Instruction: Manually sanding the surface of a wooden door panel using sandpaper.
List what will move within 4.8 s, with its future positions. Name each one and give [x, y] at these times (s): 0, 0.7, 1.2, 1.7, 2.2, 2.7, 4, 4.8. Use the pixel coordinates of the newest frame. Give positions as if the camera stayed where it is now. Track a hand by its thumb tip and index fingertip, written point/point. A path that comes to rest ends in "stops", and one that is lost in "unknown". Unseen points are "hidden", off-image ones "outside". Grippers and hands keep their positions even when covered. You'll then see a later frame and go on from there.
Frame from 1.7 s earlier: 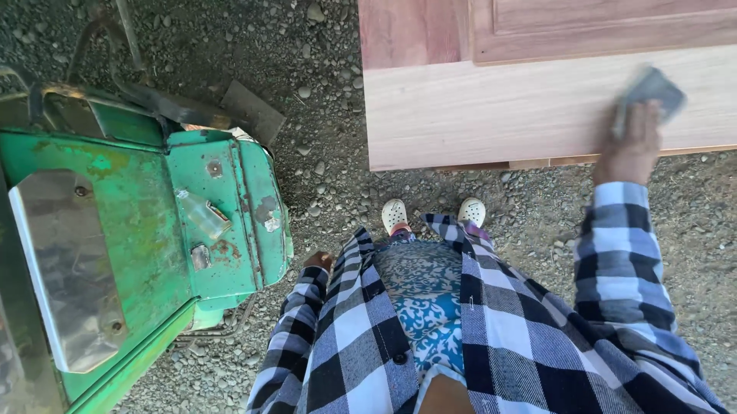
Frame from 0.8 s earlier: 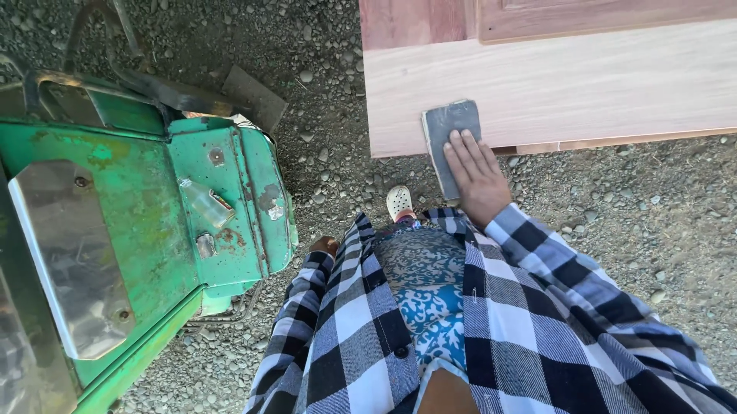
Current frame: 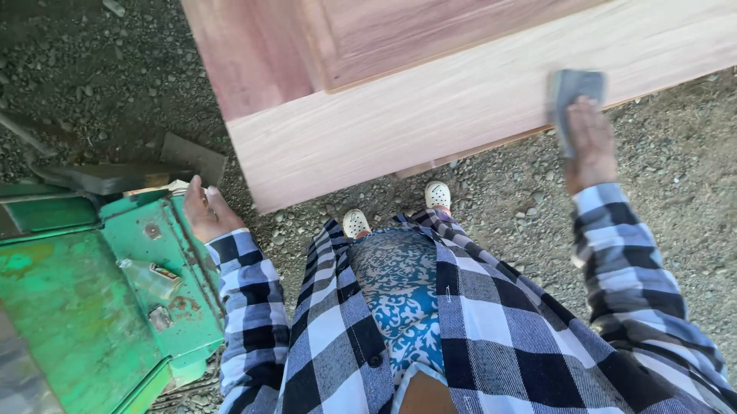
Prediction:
gray sandpaper pad: [577, 107] [409, 115] outside [421, 77] outside [619, 17] outside [650, 22]
left hand: [212, 191]/[196, 179] [299, 143]/[265, 140] [298, 139]/[261, 140] [302, 134]/[267, 131] [309, 132]/[270, 132] [309, 133]/[273, 131] [291, 140]/[251, 139] [287, 139]/[250, 137]
right hand: [573, 149]/[573, 106] [424, 146]/[408, 118] [711, 38]/[724, 11] [437, 100]/[419, 75] [683, 16]/outside [613, 53]/[619, 16] [712, 35]/outside [634, 49]/[634, 32]

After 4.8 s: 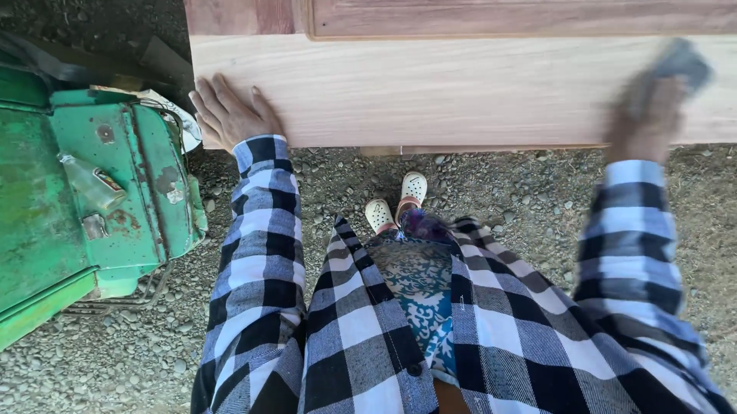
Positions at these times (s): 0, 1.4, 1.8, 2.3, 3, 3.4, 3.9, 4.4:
gray sandpaper pad: [670, 76] [385, 114] [682, 129] [646, 93] outside [581, 92] outside [655, 51]
left hand: [252, 88]/[210, 74] [267, 73]/[229, 57] [257, 80]/[218, 62] [439, 96]/[404, 65] [478, 91]/[439, 66] [471, 92]/[438, 67] [464, 93]/[428, 67] [462, 93]/[430, 67]
right hand: [645, 100]/[651, 82] [400, 151]/[383, 111] [661, 170]/[677, 125] [634, 130]/[646, 87] outside [578, 128]/[578, 90] outside [647, 83]/[648, 47]

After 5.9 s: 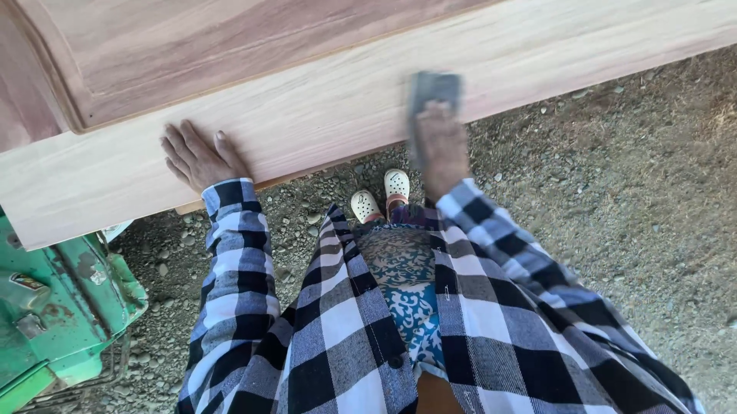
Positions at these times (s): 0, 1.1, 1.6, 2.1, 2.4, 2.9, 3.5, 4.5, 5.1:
gray sandpaper pad: [434, 113] [409, 121] [345, 115] [479, 16] [378, 46] [297, 117] [267, 110] [315, 102] outside
left hand: [217, 132]/[179, 121] [222, 131]/[187, 114] [226, 135]/[186, 118] [223, 140]/[187, 121] [227, 141]/[192, 121] [230, 143]/[194, 122] [228, 145]/[193, 123] [221, 143]/[190, 121] [272, 126]/[228, 113]
right hand: [425, 147]/[420, 111] [416, 158]/[400, 125] [350, 144]/[334, 118] [473, 60]/[465, 23] [372, 89]/[368, 48] [316, 148]/[288, 115] [273, 132]/[254, 107] [309, 143]/[303, 101] [609, 4]/outside

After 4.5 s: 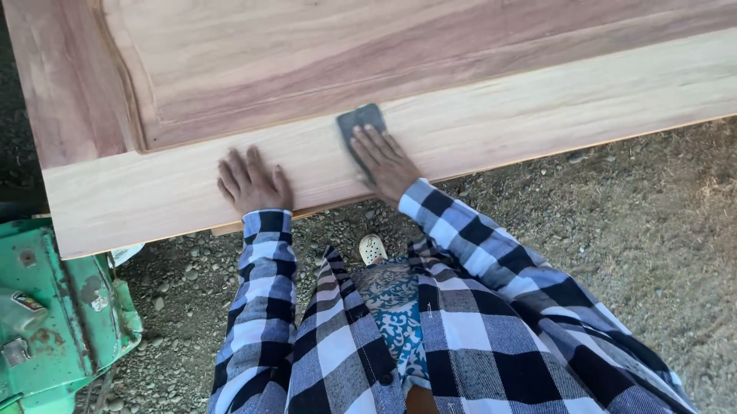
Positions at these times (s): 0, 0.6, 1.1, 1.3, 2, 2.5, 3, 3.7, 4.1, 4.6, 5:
gray sandpaper pad: [364, 138] [659, 69] [567, 65] [708, 40] [604, 83] [604, 76] [735, 80] [533, 114] [674, 73] [495, 119] [490, 114]
left hand: [274, 167]/[248, 146] [319, 156]/[283, 141] [387, 126]/[350, 113] [386, 127]/[349, 116] [388, 121]/[355, 108] [387, 118]/[352, 107] [382, 119]/[347, 108] [381, 119]/[345, 107] [385, 119]/[349, 104] [414, 125]/[380, 100] [518, 142]/[489, 109]
right hand: [355, 173]/[353, 136] [615, 78]/[653, 57] [555, 97]/[557, 60] [680, 61]/[692, 34] [585, 125]/[596, 80] [589, 106]/[598, 70] [694, 104]/[733, 70] [516, 162]/[526, 113] [621, 96]/[663, 67] [481, 156]/[484, 117] [475, 148]/[479, 111]

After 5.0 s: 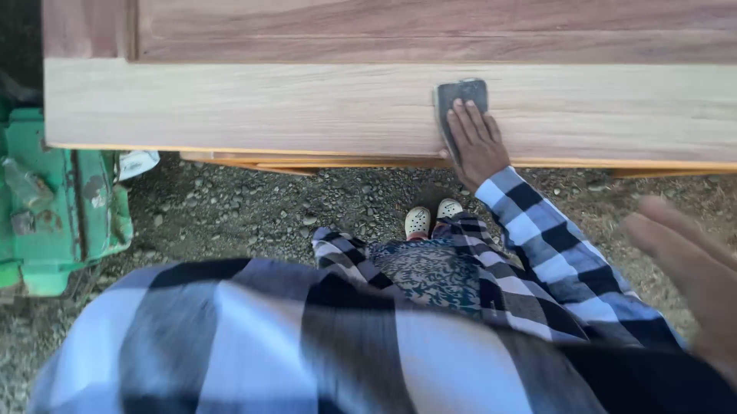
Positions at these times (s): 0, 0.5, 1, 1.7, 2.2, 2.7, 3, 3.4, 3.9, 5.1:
gray sandpaper pad: [462, 115] [588, 105] [431, 94] [560, 86] [627, 90] [533, 89] outside outside [583, 116] [551, 123]
left hand: [462, 153]/[442, 112] [425, 148]/[419, 113] [482, 172]/[469, 124] [333, 212]/[317, 186] [388, 132]/[358, 109] [388, 110]/[352, 96] [392, 111]/[358, 95] [395, 113]/[355, 100] [396, 110]/[356, 89] [345, 107]/[311, 88]
right hand: [440, 149]/[451, 110] [549, 127]/[581, 91] [417, 135]/[420, 88] [516, 111]/[551, 75] [582, 116]/[618, 66] [506, 131]/[523, 84] [696, 103]/outside [683, 102]/outside [547, 150]/[570, 100] [524, 141]/[545, 108]

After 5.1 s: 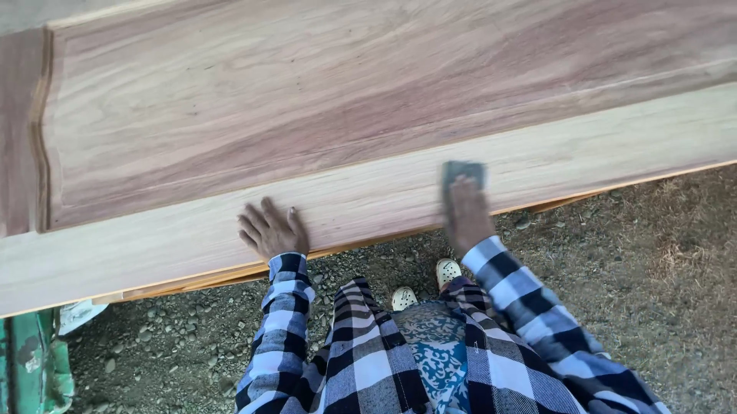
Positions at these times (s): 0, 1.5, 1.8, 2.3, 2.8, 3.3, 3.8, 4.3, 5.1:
gray sandpaper pad: [464, 193] [511, 174] [418, 219] [509, 168] [501, 169] [574, 154] [438, 191] [548, 164] [525, 186]
right hand: [448, 210]/[456, 183] [477, 196]/[496, 165] [411, 252]/[410, 213] [480, 190]/[501, 159] [473, 200]/[486, 167] [532, 175]/[553, 149] [429, 224]/[433, 187] [513, 181]/[544, 156] [502, 210]/[515, 175]

